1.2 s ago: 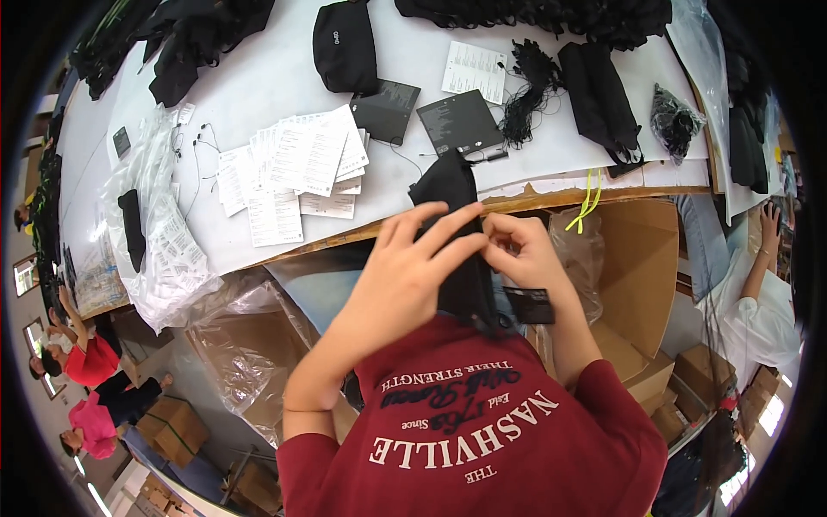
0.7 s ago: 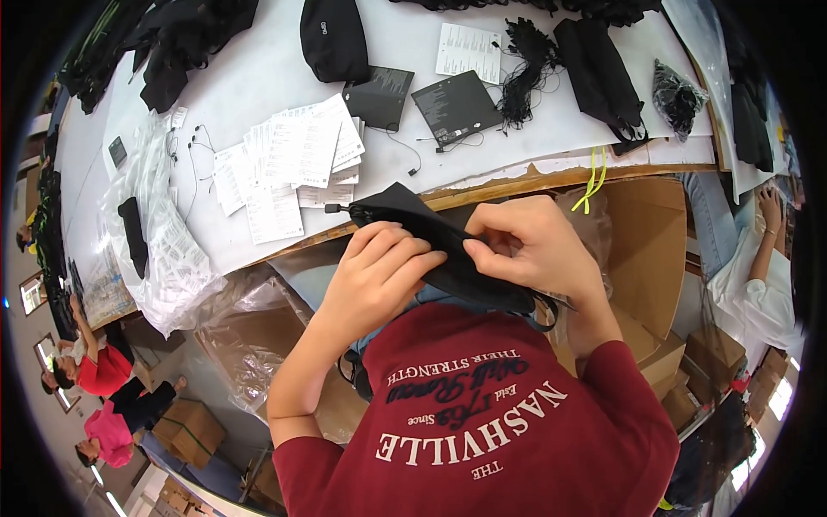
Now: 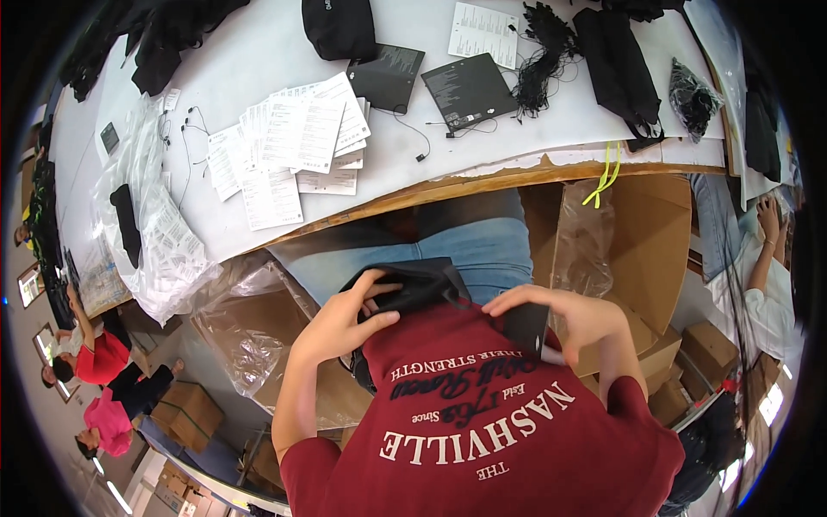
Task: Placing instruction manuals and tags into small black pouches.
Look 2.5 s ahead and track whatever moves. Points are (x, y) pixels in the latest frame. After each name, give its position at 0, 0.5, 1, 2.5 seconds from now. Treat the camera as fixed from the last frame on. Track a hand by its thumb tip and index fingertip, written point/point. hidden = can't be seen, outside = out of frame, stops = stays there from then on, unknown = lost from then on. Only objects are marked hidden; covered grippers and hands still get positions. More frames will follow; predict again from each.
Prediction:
small black fabric pouch: (407, 284) (393, 264) (380, 262) (452, 240)
black and white hang tag set: (525, 330) (494, 298) (433, 236) (491, 177)
left hand: (396, 310)/(391, 285) (377, 271)/(381, 274) (382, 282)/(377, 272) (437, 282)/(428, 266)
right hand: (559, 370)/(500, 310) (498, 292)/(484, 265) (457, 267)/(455, 249) (491, 169)/(505, 190)

